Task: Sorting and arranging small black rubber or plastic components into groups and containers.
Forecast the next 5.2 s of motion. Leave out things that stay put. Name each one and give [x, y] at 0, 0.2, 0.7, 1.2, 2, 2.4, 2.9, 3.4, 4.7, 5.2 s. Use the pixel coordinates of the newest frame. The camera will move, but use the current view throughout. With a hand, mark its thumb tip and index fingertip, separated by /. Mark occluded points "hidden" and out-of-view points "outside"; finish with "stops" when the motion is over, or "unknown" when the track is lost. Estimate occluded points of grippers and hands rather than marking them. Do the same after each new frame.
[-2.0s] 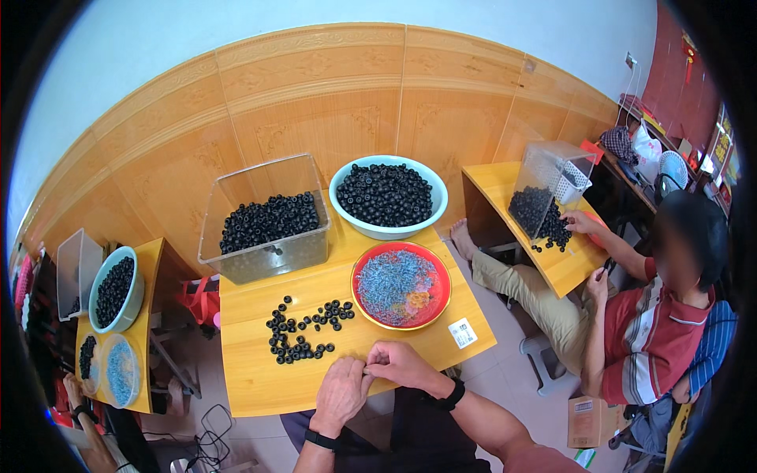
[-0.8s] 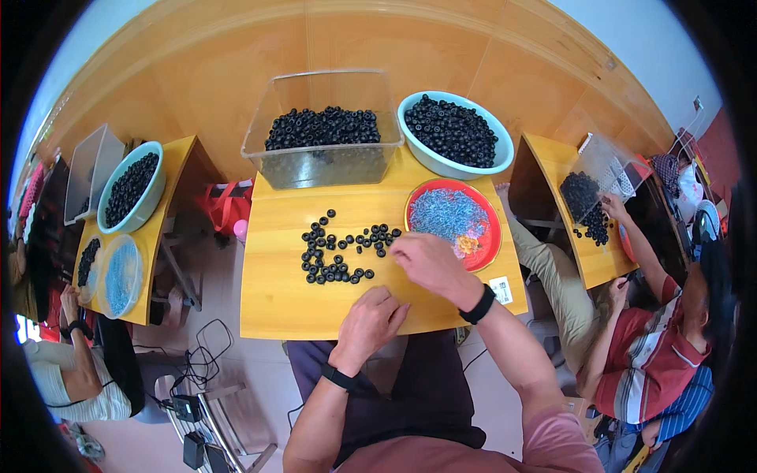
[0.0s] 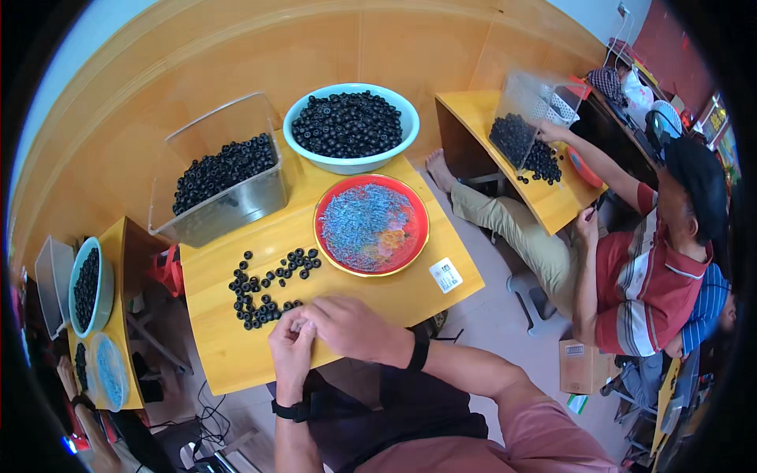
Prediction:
black plastic wheel: hidden hidden [312, 319] [313, 316] [329, 321] [331, 321] [336, 320] [334, 324] [321, 309] [328, 315]
thin metal axle pin: hidden hidden hidden hidden hidden [352, 300] [350, 314] [338, 323] hidden hidden
left hand: [310, 319]/[303, 307] [312, 325]/[308, 315] [310, 321]/[311, 311] [318, 321]/[309, 314] [333, 327]/[325, 318] [334, 328]/[327, 317] [339, 326]/[332, 317] [336, 328]/[330, 316] [327, 315]/[317, 307] [332, 320]/[324, 313]
right hand: [314, 326]/[309, 313] [320, 334]/[315, 324] [384, 243]/[386, 244] [399, 226]/[399, 226] [345, 321]/[343, 313] [356, 300]/[357, 295] [354, 317]/[354, 308] [343, 324]/[343, 317] [304, 278]/[298, 277] [338, 305]/[330, 299]

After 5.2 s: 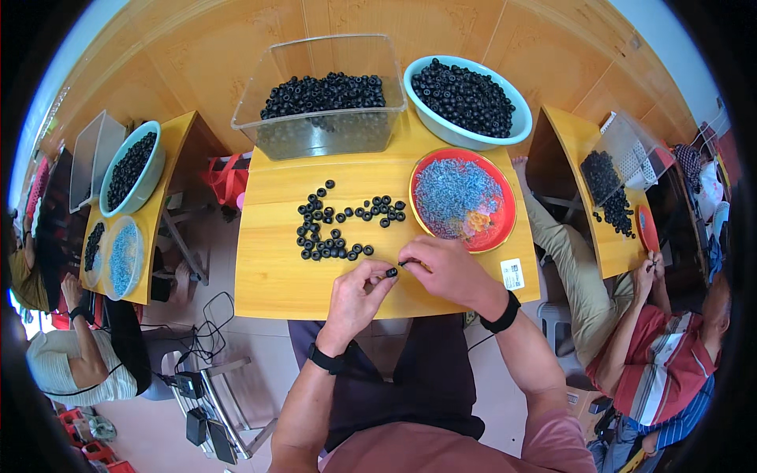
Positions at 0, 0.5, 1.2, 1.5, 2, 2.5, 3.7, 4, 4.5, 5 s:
black plastic wheel: [392, 272] [392, 275] [393, 275] [385, 270] [388, 270] hidden [391, 287] [389, 286] [393, 286] [402, 287]
left hand: [393, 278]/[388, 269] [397, 281]/[389, 271] [393, 280]/[388, 273] [388, 272]/[384, 271] [387, 275]/[383, 271] [386, 267]/[383, 267] [402, 293]/[387, 285] [394, 292]/[384, 282] [402, 293]/[387, 288] [410, 292]/[392, 290]
right hand: [409, 266]/[403, 256] [408, 279]/[402, 271] [401, 274]/[397, 268] [396, 277]/[389, 268] [397, 269]/[391, 264] [390, 281]/[390, 273] [397, 285]/[400, 282] [394, 284]/[397, 281] [399, 285]/[402, 284] [405, 284]/[407, 284]

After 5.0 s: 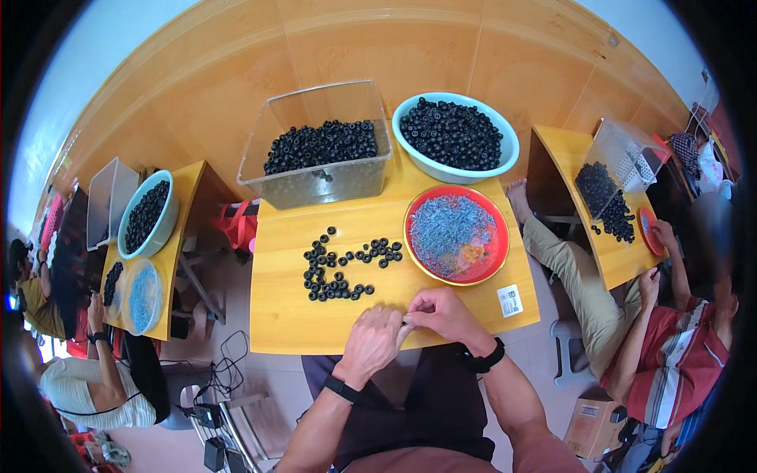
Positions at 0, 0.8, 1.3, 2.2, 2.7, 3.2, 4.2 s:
left hand: [412, 325]/[395, 324] [416, 324]/[398, 321] [413, 317]/[400, 319] [370, 294]/[366, 285] [372, 299]/[364, 290] [375, 303]/[369, 292] [379, 304]/[373, 295]
right hand: [407, 318]/[409, 317] [483, 193]/[482, 173] [377, 239]/[373, 240] [454, 273]/[451, 273] [479, 254]/[480, 254] [486, 245]/[486, 247] [488, 250]/[483, 248]

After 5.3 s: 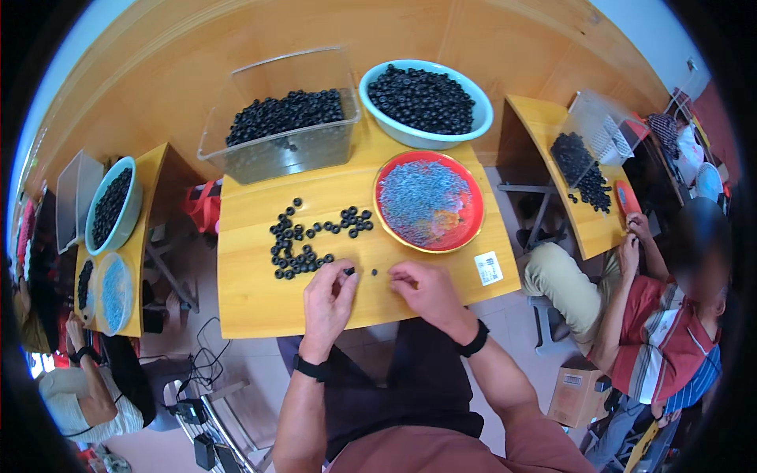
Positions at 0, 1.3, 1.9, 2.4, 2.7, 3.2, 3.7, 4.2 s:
black plastic wheel: [349, 271] [356, 271] [363, 281] [369, 286] [370, 290] [367, 282] stops
thin metal axle pin: [392, 273] [393, 273] [393, 272] [375, 286] hidden hidden hidden hidden
left hand: [355, 276]/[350, 266] [359, 277]/[352, 269] [366, 287]/[358, 279] [369, 293]/[366, 280] [372, 297]/[368, 284] [369, 289]/[363, 277] stops
right hand: [393, 282]/[393, 272] [394, 273]/[396, 270] [395, 272]/[395, 267] [378, 289]/[380, 283] [376, 288]/[379, 283] [382, 280]/[383, 271] stops

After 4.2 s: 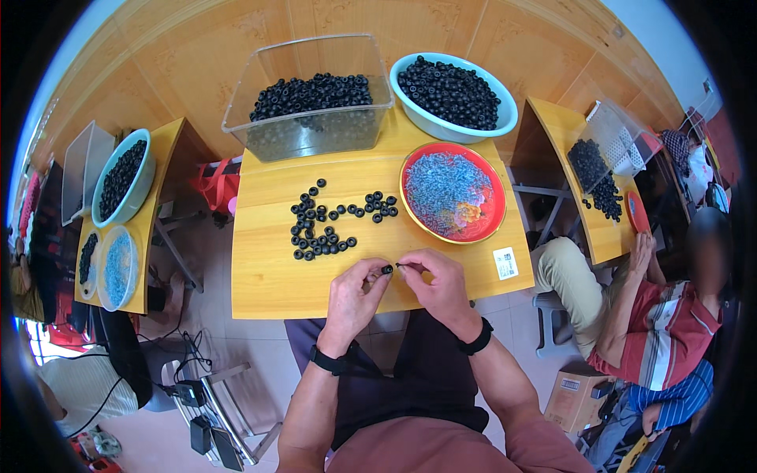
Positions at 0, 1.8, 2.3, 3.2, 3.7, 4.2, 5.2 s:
black plastic wheel: [387, 270] [383, 268] [387, 278] [389, 262] [381, 267] [372, 272] [399, 281]
left hand: [387, 277]/[383, 264] [386, 273]/[380, 268] [396, 285]/[388, 271] [396, 272]/[384, 266] [392, 276]/[381, 268] [382, 278]/[367, 272] [404, 289]/[392, 274]
right hand: [403, 270]/[403, 261] [396, 275]/[389, 261] [392, 277]/[394, 272] [393, 258]/[392, 257] [409, 265]/[410, 257] unknown

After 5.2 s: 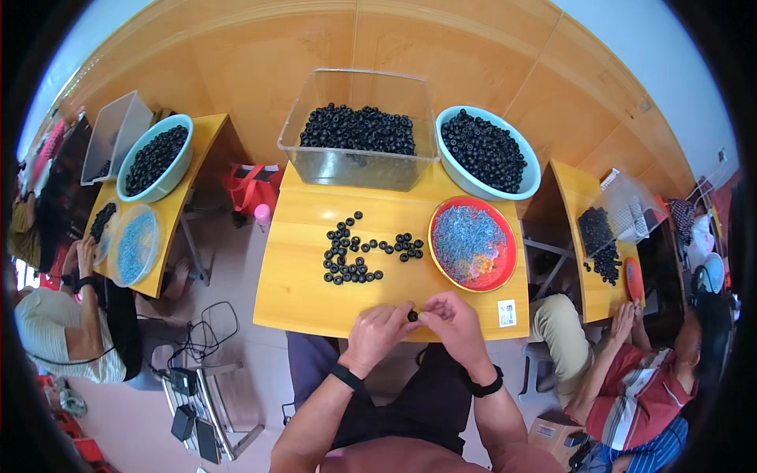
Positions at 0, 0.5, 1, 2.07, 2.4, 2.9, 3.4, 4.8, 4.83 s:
left hand: [415, 323]/[407, 308] [420, 327]/[412, 305] [412, 315]/[410, 309] [406, 308]/[402, 296] [404, 307]/[399, 296] [397, 310]/[397, 300] [400, 310]/[398, 298] [393, 309]/[397, 297] [391, 310]/[395, 298]
right hand: [425, 314]/[431, 305] [446, 289]/[448, 279] [428, 240]/[423, 239] [417, 300]/[415, 292] [411, 303]/[409, 294] [401, 308]/[405, 301] stops

